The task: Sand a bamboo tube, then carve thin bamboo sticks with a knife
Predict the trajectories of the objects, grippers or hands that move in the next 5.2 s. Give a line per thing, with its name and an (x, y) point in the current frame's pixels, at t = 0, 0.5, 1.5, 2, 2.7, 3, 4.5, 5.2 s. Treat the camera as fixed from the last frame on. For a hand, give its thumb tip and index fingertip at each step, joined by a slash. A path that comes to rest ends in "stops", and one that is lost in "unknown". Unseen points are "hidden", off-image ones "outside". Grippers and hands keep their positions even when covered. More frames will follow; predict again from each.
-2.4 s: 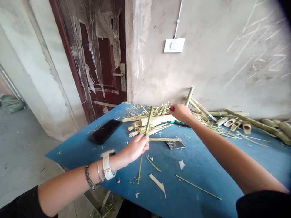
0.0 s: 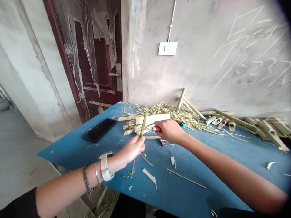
thin green bamboo stick: (143, 125) (145, 128) (151, 122) (155, 124) (165, 133) (147, 123) (147, 116) (145, 119)
red-handled carving knife: (157, 128) (154, 113) (157, 130) (175, 110) (170, 109) (170, 115) (156, 125) (153, 126)
left hand: (146, 136)/(143, 145) (147, 139)/(144, 147) (149, 134)/(145, 143) (154, 145)/(153, 157) (156, 143)/(153, 154) (147, 133)/(147, 139) (146, 129)/(143, 137) (145, 132)/(142, 141)
right hand: (157, 127)/(158, 129) (152, 114)/(154, 115) (157, 130)/(158, 132) (173, 111)/(174, 114) (168, 112)/(169, 116) (168, 118)/(169, 121) (154, 126)/(155, 128) (153, 125)/(153, 127)

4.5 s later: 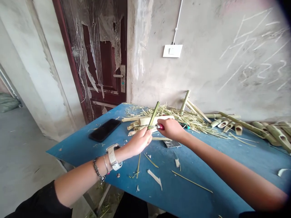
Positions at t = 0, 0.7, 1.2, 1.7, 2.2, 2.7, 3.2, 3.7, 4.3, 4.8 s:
thin green bamboo stick: (153, 117) (151, 120) (152, 122) (142, 120) (155, 137) (147, 127) (140, 120) (139, 129) (145, 123) (135, 128)
red-handled carving knife: (161, 127) (158, 127) (166, 122) (151, 116) (155, 106) (159, 123) (147, 125) (148, 127) (149, 129) (145, 112)
left hand: (152, 130)/(149, 138) (151, 133)/(148, 142) (150, 136)/(147, 145) (145, 131)/(141, 140) (150, 144)/(144, 155) (146, 141)/(147, 147) (139, 135)/(140, 140) (137, 143)/(136, 151) (140, 134)/(140, 139) (134, 140)/(134, 143)
right hand: (159, 127)/(160, 129) (158, 127)/(158, 128) (165, 121)/(166, 123) (152, 115)/(152, 116) (157, 109)/(160, 110) (159, 123)/(159, 125) (148, 124)/(149, 124) unknown

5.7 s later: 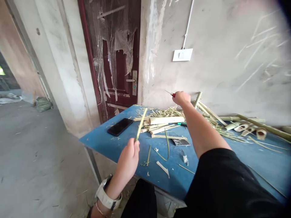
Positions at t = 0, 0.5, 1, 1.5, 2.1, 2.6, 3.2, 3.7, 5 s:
thin green bamboo stick: (140, 126) (157, 127) (170, 131) (175, 132) (171, 113) (170, 114) (168, 134) (175, 131) (177, 145)
red-handled carving knife: (174, 95) (186, 117) (192, 119) (187, 123) (193, 124) (189, 127) (196, 121) (189, 128) (208, 100)
left hand: (141, 145)/(142, 150) (160, 144)/(157, 146) (168, 151)/(172, 154) (174, 148)/(177, 146) (152, 107)/(151, 110) (161, 99)/(163, 102) (184, 130)/(184, 130) (182, 127)/(179, 132) (181, 135)/(181, 141)
right hand: (168, 98)/(170, 96) (182, 119)/(186, 121) (181, 117)/(178, 112) (175, 123)/(176, 127) (184, 120)/(183, 122) (179, 125)/(174, 121) (186, 118)/(185, 114) (190, 126)/(192, 128) (197, 100)/(199, 107)

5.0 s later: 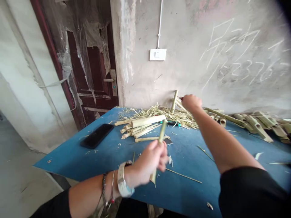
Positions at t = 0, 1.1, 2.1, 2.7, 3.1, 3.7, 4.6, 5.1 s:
thin green bamboo stick: (158, 151) (139, 137) (152, 158) (138, 140) (167, 179) (136, 144) (142, 149) (132, 149)
red-handled carving knife: (183, 99) (173, 104) (180, 105) (152, 127) (155, 126) (160, 125) (148, 107) (147, 134)
left hand: (161, 139)/(162, 145) (147, 140)/(149, 142) (155, 147)/(152, 155) (144, 133)/(143, 141) (155, 148)/(151, 158) (141, 134)/(145, 139) (145, 143)/(146, 146) (137, 136)/(139, 145)
right hand: (174, 99)/(176, 106) (172, 105)/(174, 106) (168, 107)/(171, 107) (152, 126)/(153, 127) unknown

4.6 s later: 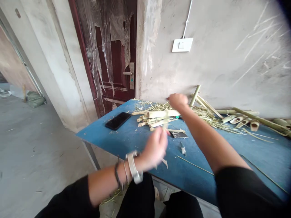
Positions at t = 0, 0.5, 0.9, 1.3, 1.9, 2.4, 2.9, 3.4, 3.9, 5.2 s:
thin green bamboo stick: (163, 134) (154, 133) (157, 136) (158, 149) (154, 150) (176, 150) (196, 141) (203, 148) (213, 143) (167, 122)
red-handled carving knife: (169, 99) (167, 123) (160, 107) (177, 109) (170, 128) (180, 127) (206, 128) (213, 135) (232, 121) (190, 113)
left hand: (166, 129)/(167, 132) (160, 123)/(160, 130) (166, 125)/(164, 135) (160, 132)/(160, 143) (158, 135)/(162, 144) (179, 152)/(188, 165) unknown
right hand: (173, 100)/(175, 101) (169, 122)/(169, 123) (167, 104)/(168, 105) (175, 112)/(177, 115) (163, 129)/(165, 131) (168, 129)/(164, 124) (191, 125)/(184, 119) (196, 128)/(189, 122) (211, 119)/(208, 112) (187, 114)/(186, 114)

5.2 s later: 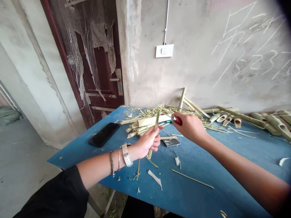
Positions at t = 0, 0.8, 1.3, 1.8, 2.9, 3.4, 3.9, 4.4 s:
thin green bamboo stick: (154, 133) (155, 138) (151, 126) (145, 133) (146, 109) (139, 108) (148, 114) (153, 119)
red-handled carving knife: (177, 120) (168, 121) (161, 118) (171, 112) (177, 110) (163, 123) (170, 115) (160, 126)
left hand: (161, 128)/(164, 130) (162, 130)/(160, 136) (158, 128)/(158, 132) (151, 128)/(152, 132) (139, 109)/(139, 111) (150, 117)/(153, 117) (149, 123)/(150, 128) (155, 127)/(154, 133)
right hand: (174, 121)/(173, 121) (167, 121)/(166, 121) (163, 115)/(164, 117) (171, 114)/(172, 116) (167, 110)/(168, 110) (153, 121)/(155, 122) (164, 117)/(162, 117) (161, 126)/(162, 127)

